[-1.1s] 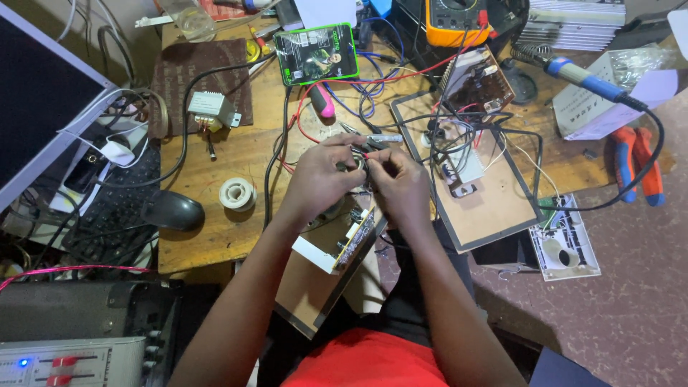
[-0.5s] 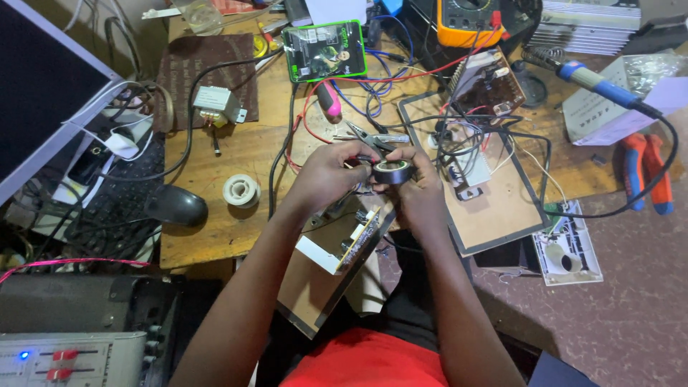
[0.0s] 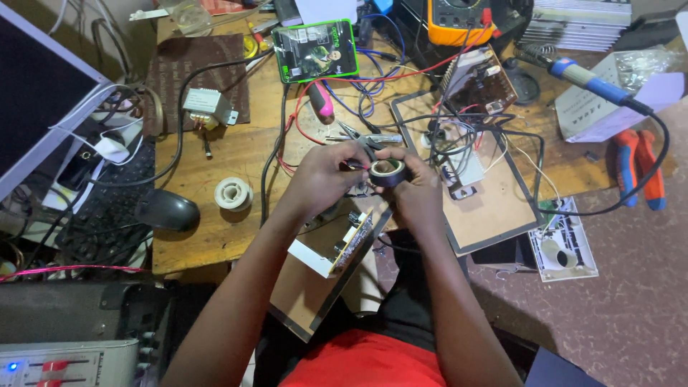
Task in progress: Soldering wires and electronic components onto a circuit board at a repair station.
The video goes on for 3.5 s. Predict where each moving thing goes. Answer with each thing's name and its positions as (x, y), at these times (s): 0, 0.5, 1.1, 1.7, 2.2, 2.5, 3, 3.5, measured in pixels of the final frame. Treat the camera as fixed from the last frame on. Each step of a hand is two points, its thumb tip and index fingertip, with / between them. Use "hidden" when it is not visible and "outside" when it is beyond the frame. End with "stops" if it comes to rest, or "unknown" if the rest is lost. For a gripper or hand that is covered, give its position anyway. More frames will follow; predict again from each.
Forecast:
black electrical tape roll: (387, 172) (388, 168) (380, 177) (363, 139) (365, 139) (366, 137) (366, 134) (365, 129)
blue and white soldering iron: (584, 78) (584, 78) (591, 80) (459, 219) (423, 202) stops
thin red and black spliced wire: (362, 166) (362, 168) (362, 173) (353, 154) (351, 153) stops
left hand: (365, 175)/(371, 166) (371, 178)/(372, 163) (361, 181)/(378, 172) (359, 157)/(353, 156) (354, 152)/(359, 150) (355, 150)/(360, 147) stops
right hand: (378, 168)/(383, 155) (393, 179)/(391, 132) (601, 80)/(597, 68) (486, 232)/(472, 211) (446, 206)/(432, 190) (443, 207)/(431, 192) stops

